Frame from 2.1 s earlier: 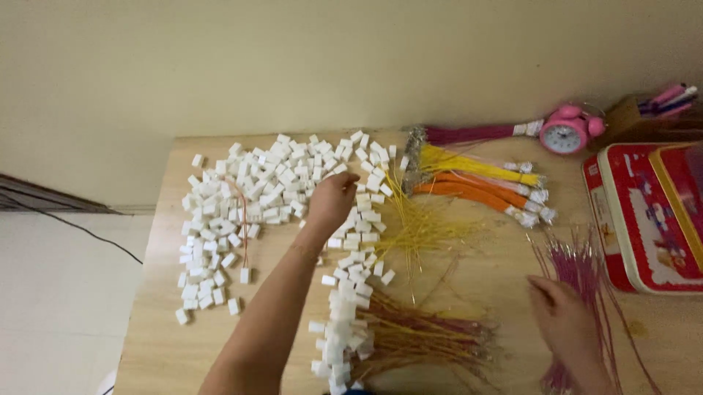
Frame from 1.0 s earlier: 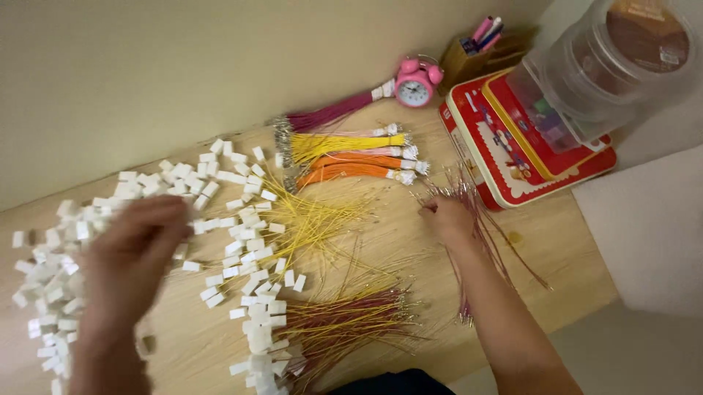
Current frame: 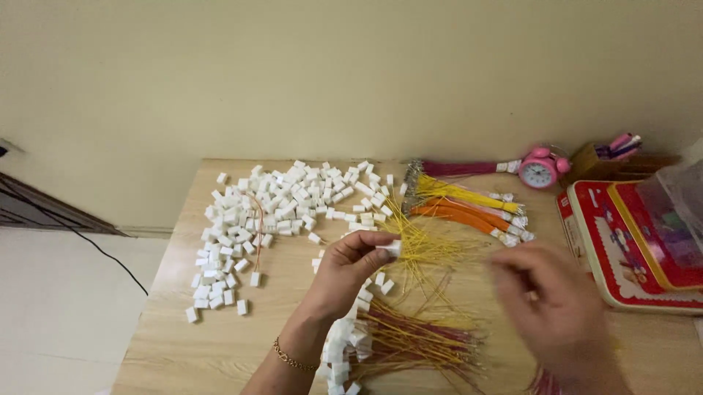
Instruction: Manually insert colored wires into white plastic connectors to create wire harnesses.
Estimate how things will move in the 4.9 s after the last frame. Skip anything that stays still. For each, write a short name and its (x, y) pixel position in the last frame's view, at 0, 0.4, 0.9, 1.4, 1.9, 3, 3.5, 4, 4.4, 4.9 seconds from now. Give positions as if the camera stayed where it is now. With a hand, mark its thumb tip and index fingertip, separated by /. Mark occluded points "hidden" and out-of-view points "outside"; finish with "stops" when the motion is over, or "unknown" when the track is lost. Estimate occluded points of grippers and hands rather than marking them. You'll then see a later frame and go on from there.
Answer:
white connector with yellow wire: (391, 249) (391, 267) (396, 275) (399, 280) (403, 283) (406, 290) (406, 287) (409, 292) stops
purple wire with metal terminals: (481, 261) (428, 275) (429, 283) (434, 288) (438, 291) (435, 294) (436, 294) (433, 294) (431, 297) (425, 298)
left hand: (386, 256)/(392, 241) (374, 262)/(391, 254) (381, 271)/(389, 253) (394, 285)/(400, 265) (394, 287)/(403, 268) (395, 288)/(406, 273) (392, 284)/(403, 269) (398, 292)/(408, 277) (404, 295)/(413, 282) (401, 294)/(408, 285)
right hand: (496, 277)/(493, 261) (441, 283)/(442, 276) (444, 290)/(446, 286) (452, 289)/(451, 290) (450, 293)/(455, 294) (446, 295)/(447, 293) (445, 297)/(449, 295) (445, 290)/(448, 294) (435, 300)/(439, 297) (428, 305)/(432, 302)

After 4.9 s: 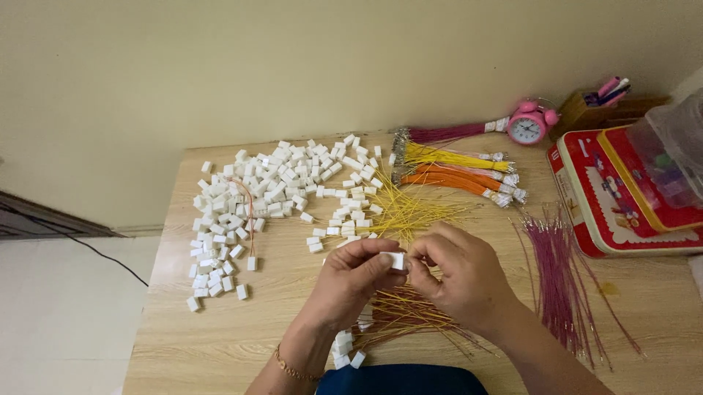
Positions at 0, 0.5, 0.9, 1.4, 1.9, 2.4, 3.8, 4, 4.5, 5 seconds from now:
white connector with yellow wire: (393, 260) (394, 261) (391, 262) (395, 269) (365, 288) hidden hidden hidden hidden hidden
purple wire with metal terminals: (409, 259) (408, 257) (409, 259) (407, 267) (385, 285) hidden hidden hidden hidden hidden
white connector with yellow wire: hidden hidden hidden hidden hidden hidden (336, 190) (364, 213) (375, 235) (384, 241)
purple wire with metal terminals: hidden hidden hidden hidden hidden hidden (511, 240) (536, 210) (416, 239) (411, 241)
left hand: (386, 259)/(394, 250) (387, 261)/(393, 248) (382, 261)/(388, 249) (383, 269)/(389, 259) (361, 293)/(364, 284) (337, 225)/(344, 219) (333, 188)/(334, 177) (358, 218)/(365, 202) (364, 235)/(378, 223) (372, 241)/(385, 228)
right hand: (413, 265)/(416, 262) (409, 263)/(413, 261) (408, 270)/(411, 270) (409, 273)/(409, 272) (402, 293)/(396, 291) (462, 275)/(457, 268) (510, 246)/(513, 253) (544, 214)/(550, 210) (429, 242)/(431, 240) (423, 245)/(425, 240)

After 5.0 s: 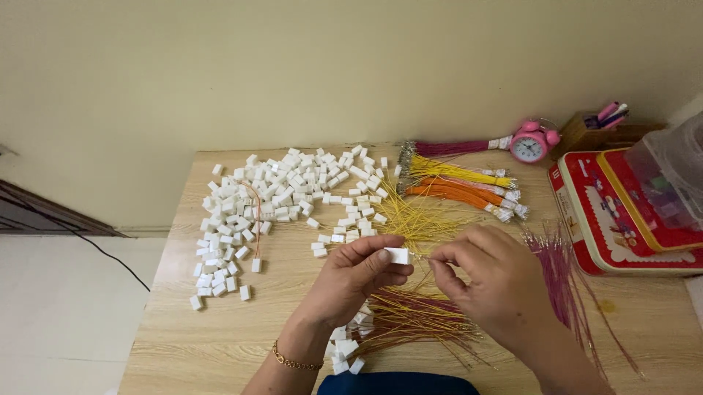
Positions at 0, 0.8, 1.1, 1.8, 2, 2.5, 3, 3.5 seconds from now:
white connector with yellow wire: (397, 256) (398, 261) (399, 264) (404, 266) (403, 267) (398, 271) (364, 300) hidden
purple wire with metal terminals: (426, 258) (424, 264) (423, 265) (419, 265) (418, 266) (412, 270) (414, 310) hidden
left hand: (385, 256)/(398, 243) (388, 261)/(401, 247) (391, 264)/(402, 249) (396, 265)/(408, 255) (395, 266)/(407, 256) (390, 270)/(402, 260) (361, 312)/(363, 305) (323, 201)/(326, 195)
right hand: (437, 263)/(440, 257) (436, 266)/(437, 267) (433, 267)/(436, 267) (425, 271)/(430, 267) (425, 269)/(427, 267) (417, 277)/(418, 272) (435, 317)/(436, 321) (494, 253)/(498, 252)

